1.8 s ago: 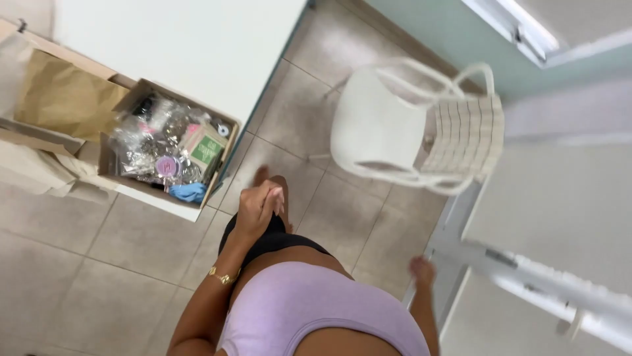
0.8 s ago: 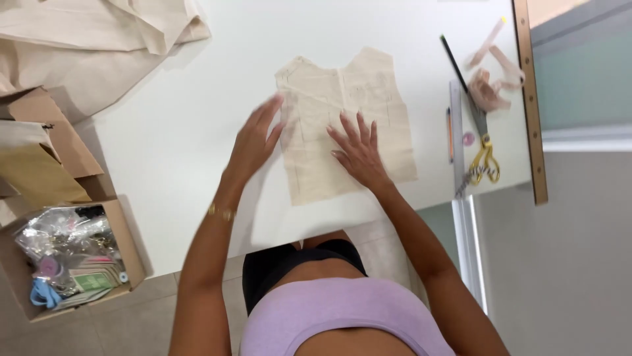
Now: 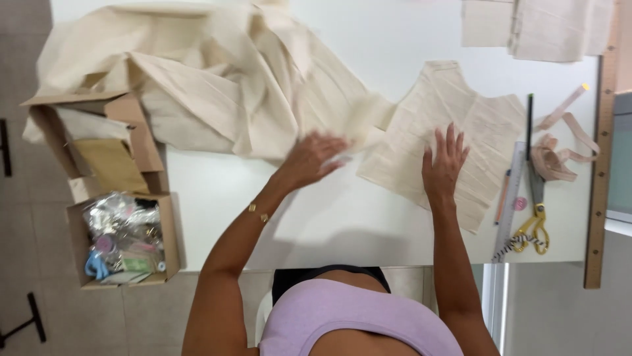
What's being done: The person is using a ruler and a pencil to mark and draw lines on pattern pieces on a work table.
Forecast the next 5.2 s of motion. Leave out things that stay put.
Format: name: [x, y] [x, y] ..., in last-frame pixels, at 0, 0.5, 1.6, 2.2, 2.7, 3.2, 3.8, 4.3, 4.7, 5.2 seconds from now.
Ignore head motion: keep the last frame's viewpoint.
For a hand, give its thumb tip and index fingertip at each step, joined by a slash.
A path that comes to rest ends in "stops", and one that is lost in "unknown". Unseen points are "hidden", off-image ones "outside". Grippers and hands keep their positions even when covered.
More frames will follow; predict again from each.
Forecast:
large crumpled cream fabric: [217, 84] [234, 80] [297, 118] [302, 121] [349, 120] [371, 145] stops
clear plastic ruler: [510, 201] [510, 201] [510, 201] [510, 201] [517, 195] [523, 168] [487, 176] [400, 191] [417, 205] [477, 181]
black pencil with green end: [529, 127] [529, 127] [529, 127] [529, 127] [529, 127] [529, 127] [529, 127] [540, 106] [532, 202] [517, 198]
left hand: [336, 150]/[341, 129] [250, 73]/[213, 51] [299, 97]/[298, 79] [330, 113]/[331, 91] [338, 107]/[342, 83] [466, 197]/[474, 178] [514, 208]/[500, 175] [418, 201]/[411, 194] [422, 207]/[419, 204] [399, 180]/[395, 170]
right hand: [421, 145]/[427, 125] [311, 130]/[317, 102] [326, 223]/[331, 198] [315, 227]/[312, 203] [509, 225]/[527, 216] [528, 201]/[539, 179] [501, 212]/[510, 200] [535, 129]/[543, 121] [520, 179]/[518, 175] [487, 192]/[486, 185]

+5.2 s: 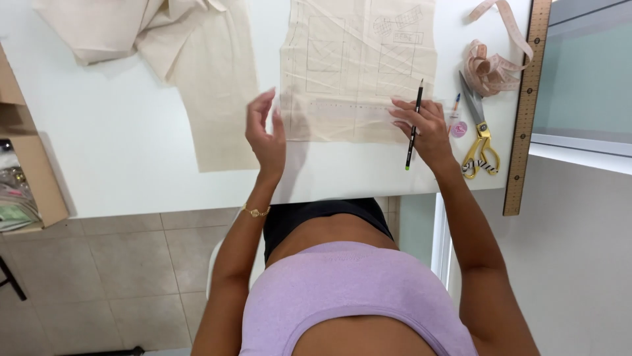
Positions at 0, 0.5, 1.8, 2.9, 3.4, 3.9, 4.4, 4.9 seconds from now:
clear plastic ruler: [383, 111] [364, 94] [368, 93] [285, 153] [296, 169] [226, 168] [228, 166] [231, 164]
black pencil with green end: [415, 125] [397, 112] [409, 123] [324, 183] [333, 191] [280, 179] stops
left hand: [278, 109]/[270, 96] [320, 130]/[319, 107] [318, 150]/[325, 132] [165, 152]/[171, 141] [223, 126]/[229, 100] [203, 197]/[207, 181] [215, 191]/[224, 178] [213, 189]/[224, 175]
right hand: [389, 121]/[388, 113] [377, 107]/[373, 100] [386, 112]/[388, 103] [314, 171]/[312, 165] [323, 179]/[320, 174] [267, 173]/[263, 170] stops

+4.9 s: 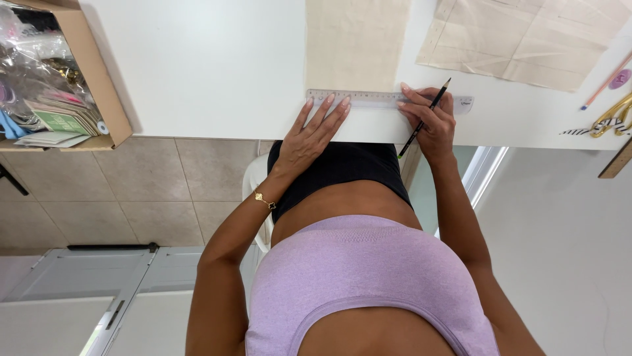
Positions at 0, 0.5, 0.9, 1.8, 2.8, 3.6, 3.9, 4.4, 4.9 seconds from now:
black pencil with green end: [425, 118] [424, 116] [424, 116] [424, 115] [409, 93] [397, 85] [362, 79] [358, 80] [390, 83]
right hand: [400, 106]/[399, 103] [401, 106]/[398, 100] [401, 105]/[398, 100] [401, 104]/[397, 100] [374, 77]/[370, 81] [358, 73]/[354, 80] [327, 75]/[331, 85] [324, 75]/[330, 85] [354, 77]/[359, 88]

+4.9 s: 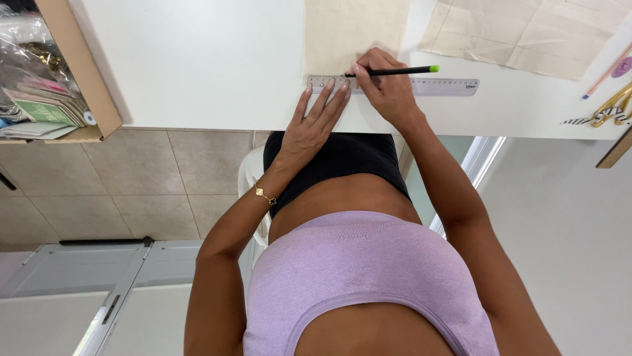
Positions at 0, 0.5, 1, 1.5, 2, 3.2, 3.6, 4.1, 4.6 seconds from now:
clear plastic ruler: [393, 86] [394, 87] [394, 87] [395, 86] [395, 86] [394, 95] [402, 119] [377, 114] [354, 81]
black pencil with green end: [392, 71] [409, 79] [405, 89] [409, 85] [364, 79] [404, 94] [409, 138] [406, 163] [347, 159]
left hand: [332, 112]/[349, 92] [332, 112]/[350, 93] [332, 112]/[350, 93] [332, 112]/[350, 93] [331, 115]/[347, 97] [332, 115]/[352, 101] [344, 147]/[354, 139] [354, 111]/[358, 106] [357, 26]/[359, 31]
right hand: [354, 65]/[359, 77] [374, 64]/[363, 69] [370, 74]/[364, 77] [370, 69]/[364, 70] [333, 74]/[324, 75] [383, 72]/[377, 62] [386, 132]/[391, 114] [399, 148]/[399, 138] [330, 137]/[347, 139]

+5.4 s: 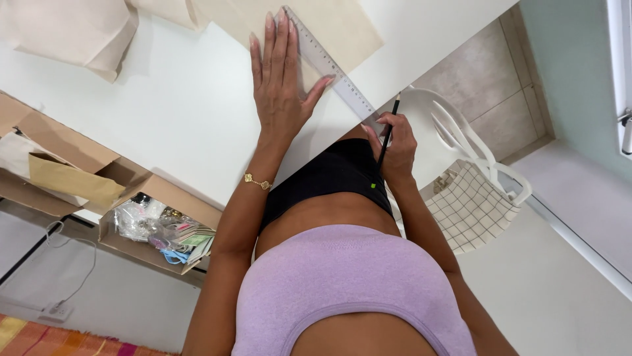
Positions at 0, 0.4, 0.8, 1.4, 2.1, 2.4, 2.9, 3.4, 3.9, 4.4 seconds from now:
clear plastic ruler: [331, 76] [336, 76] [336, 75] [334, 70] [310, 83] [294, 89] [292, 103] [301, 110] stops
black pencil with green end: [386, 140] [387, 141] [387, 140] [386, 139] [362, 158] [352, 162] [363, 105] [310, 40] [303, 57] [298, 59]
left hand: [335, 70]/[293, 29] [338, 73]/[297, 30] [340, 73]/[299, 29] [272, 54]/[254, 26] [284, 96]/[253, 73] [310, 107]/[279, 73] [315, 110]/[269, 76] [317, 112]/[273, 80] stops
right hand: [366, 125]/[380, 122] [365, 128]/[379, 124] [365, 127]/[379, 124] [365, 127]/[377, 121] [339, 146]/[351, 146] [328, 154]/[341, 150] [351, 95]/[343, 72] [280, 46]/[281, 48] [274, 52]/[268, 54] [270, 54]/[264, 55]

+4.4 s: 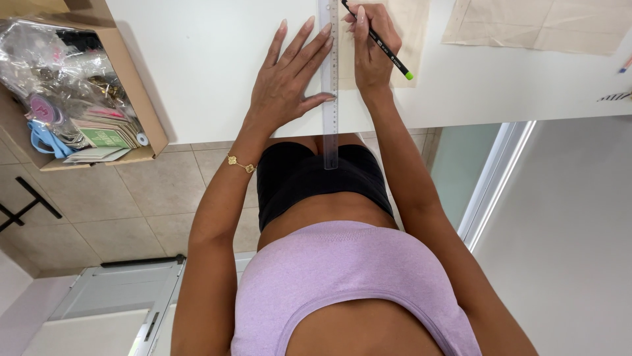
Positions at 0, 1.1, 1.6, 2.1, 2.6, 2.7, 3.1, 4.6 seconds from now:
clear plastic ruler: [330, 81] [330, 82] [308, 93] [337, 135] [416, 106] [431, 95] [431, 35] [430, 48]
black pencil with green end: [376, 38] [389, 113] [372, 160] [396, 168] [427, 122] [445, 105] [443, 44] [440, 62]
left hand: [339, 95]/[332, 39] [338, 93]/[333, 38] [293, 102]/[310, 71] [300, 103]/[309, 79] [358, 104]/[354, 91] [341, 99]/[342, 75] [329, 79]/[330, 57] [352, 108]/[363, 98]
right hand: [363, 14]/[350, 12] [371, 95]/[359, 96] [348, 156]/[366, 157] [378, 165]/[388, 170] [403, 116]/[412, 120] [418, 101]/[426, 102] [418, 43]/[427, 42] [417, 56]/[423, 57]

